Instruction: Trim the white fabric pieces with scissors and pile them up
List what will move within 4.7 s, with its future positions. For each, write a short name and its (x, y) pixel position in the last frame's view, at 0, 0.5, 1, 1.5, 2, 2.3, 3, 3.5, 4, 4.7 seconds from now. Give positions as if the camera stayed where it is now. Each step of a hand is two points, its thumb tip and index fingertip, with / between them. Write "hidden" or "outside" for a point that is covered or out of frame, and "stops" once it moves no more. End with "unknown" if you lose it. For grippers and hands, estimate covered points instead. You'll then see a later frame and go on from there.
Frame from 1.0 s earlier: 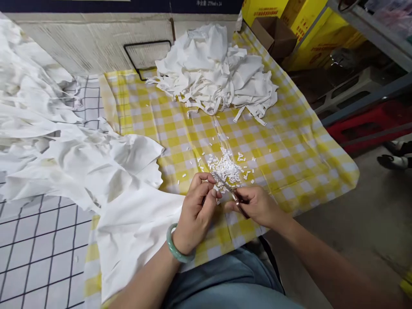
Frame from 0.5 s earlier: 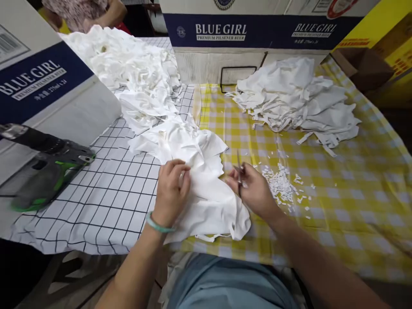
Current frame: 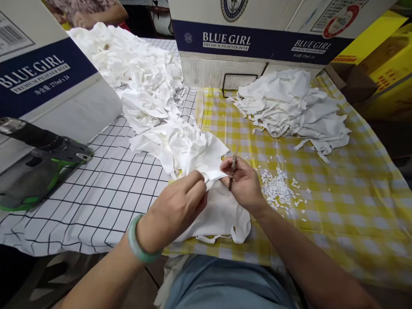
metal scissors: (232, 173) (267, 195) (242, 197) (264, 208) (264, 208) (264, 208) (294, 223) (303, 151) (242, 141) (270, 103)
white fabric piece with straps: (212, 209) (206, 203) (206, 220) (205, 214) (206, 214) (207, 214) (228, 213) (246, 162) (286, 91) (286, 91)
white fabric piece with straps: (193, 148) (193, 148) (193, 148) (193, 148) (193, 148) (193, 148) (193, 148) (193, 148) (193, 148) (204, 160)
left hand: (206, 192)/(204, 200) (241, 205)/(252, 212) (230, 189)/(237, 201) (255, 195)/(262, 207) (261, 198)/(266, 209) (262, 198)/(269, 210) (240, 227)/(237, 217) (268, 140)/(282, 131) (245, 176)/(253, 172) (171, 154)/(178, 146)
right hand: (216, 177)/(222, 171) (240, 190)/(247, 191) (225, 211)/(230, 203) (255, 223)/(270, 219) (256, 221)/(272, 221) (256, 220)/(274, 223) (269, 232)/(273, 211) (285, 151)/(298, 144) (239, 145)/(244, 141) (222, 129)/(231, 129)

